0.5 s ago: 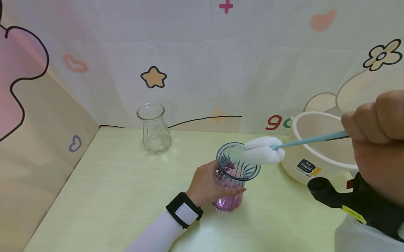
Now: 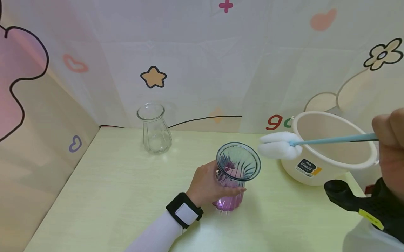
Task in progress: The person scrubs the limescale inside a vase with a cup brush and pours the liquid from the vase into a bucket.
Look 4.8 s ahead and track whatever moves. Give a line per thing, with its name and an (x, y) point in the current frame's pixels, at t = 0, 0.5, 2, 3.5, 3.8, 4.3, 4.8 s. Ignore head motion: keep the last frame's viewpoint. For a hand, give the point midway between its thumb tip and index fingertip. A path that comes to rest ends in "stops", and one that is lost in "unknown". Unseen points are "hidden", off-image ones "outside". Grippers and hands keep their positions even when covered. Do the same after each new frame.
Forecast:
sponge cup brush with blue handle: (311, 144) (317, 145) (274, 148) (271, 162) (270, 166) (268, 175) (263, 181)

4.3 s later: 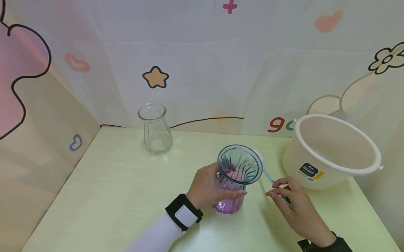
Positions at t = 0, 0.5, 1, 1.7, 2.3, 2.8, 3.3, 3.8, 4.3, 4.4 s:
sponge cup brush with blue handle: (270, 178) (265, 185) (262, 188) stops
right hand: (267, 191) (263, 203) (259, 208) (260, 195) (245, 172) (236, 167) (230, 170) (230, 170) (229, 167) (230, 166)

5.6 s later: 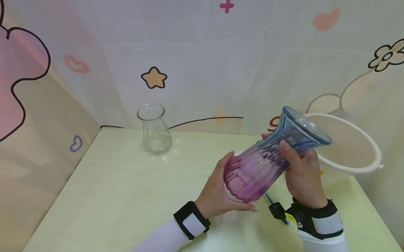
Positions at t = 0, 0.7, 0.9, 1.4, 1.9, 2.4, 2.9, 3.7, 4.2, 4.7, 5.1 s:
blue and pink glass vase: (271, 157) (283, 152) (286, 151) (293, 143) (295, 139) (295, 140) (296, 139) (298, 140) (297, 141) (290, 140) (277, 144)
left hand: (243, 177) (250, 173) (252, 171) (258, 156) (262, 140) (268, 144) (269, 144) (272, 147) (270, 148) (255, 148) (244, 157)
right hand: (280, 133) (301, 128) (304, 128) (299, 131) (301, 128) (305, 130) (305, 130) (308, 129) (305, 129) (291, 131) (278, 133)

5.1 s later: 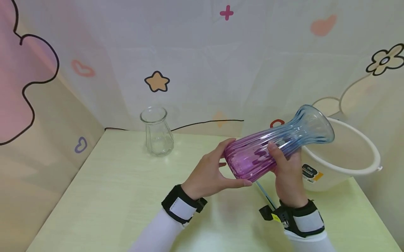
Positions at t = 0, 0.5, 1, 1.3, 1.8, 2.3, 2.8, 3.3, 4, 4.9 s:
blue and pink glass vase: (275, 146) (251, 153) (225, 160) (207, 159) (180, 157) (148, 151) (133, 154) (121, 154) (116, 153) (115, 152)
left hand: (243, 158) (233, 173) (219, 175) (209, 172) (185, 166) (158, 156) (145, 157) (134, 158) (128, 156) (120, 158)
right hand: (277, 134) (253, 143) (223, 154) (206, 158) (183, 156) (165, 161) (151, 165) (142, 169) (139, 175) (150, 173)

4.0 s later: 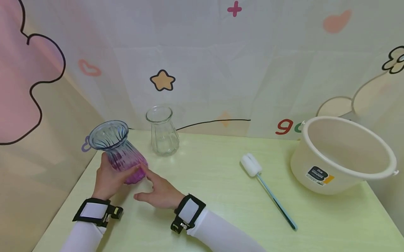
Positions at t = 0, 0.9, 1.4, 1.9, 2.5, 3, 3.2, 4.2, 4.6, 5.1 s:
small clear glass vase: (163, 132) (163, 132) (163, 132) (163, 132) (163, 132) (163, 132) (163, 132) (163, 131) (174, 134) (191, 145)
left hand: (133, 155) (126, 158) (134, 176) (167, 161) (166, 138) (166, 129) (167, 128) (169, 125) (180, 128) (198, 139)
right hand: (145, 175) (156, 173) (170, 163) (182, 149) (187, 135) (182, 128) (180, 129) (181, 134) (184, 141) (194, 150)

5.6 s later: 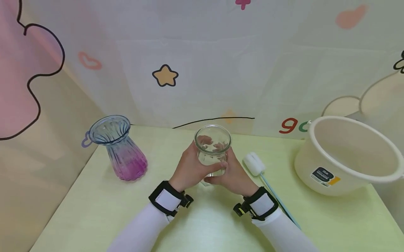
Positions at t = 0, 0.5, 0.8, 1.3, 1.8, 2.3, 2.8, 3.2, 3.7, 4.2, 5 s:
sponge cup brush with blue handle: (270, 188) (270, 188) (270, 188) (270, 188) (270, 188) (270, 188) (270, 188) (270, 188) (270, 188) (274, 188) (292, 167)
small clear glass vase: (211, 155) (229, 170) (233, 175) (235, 177) stops
left hand: (220, 151) (239, 163) (244, 168) (246, 170) stops
right hand: (212, 156) (227, 169) (231, 173) (232, 175) (231, 176) (245, 180) (267, 191) (278, 199) (281, 206) (285, 202) (307, 171)

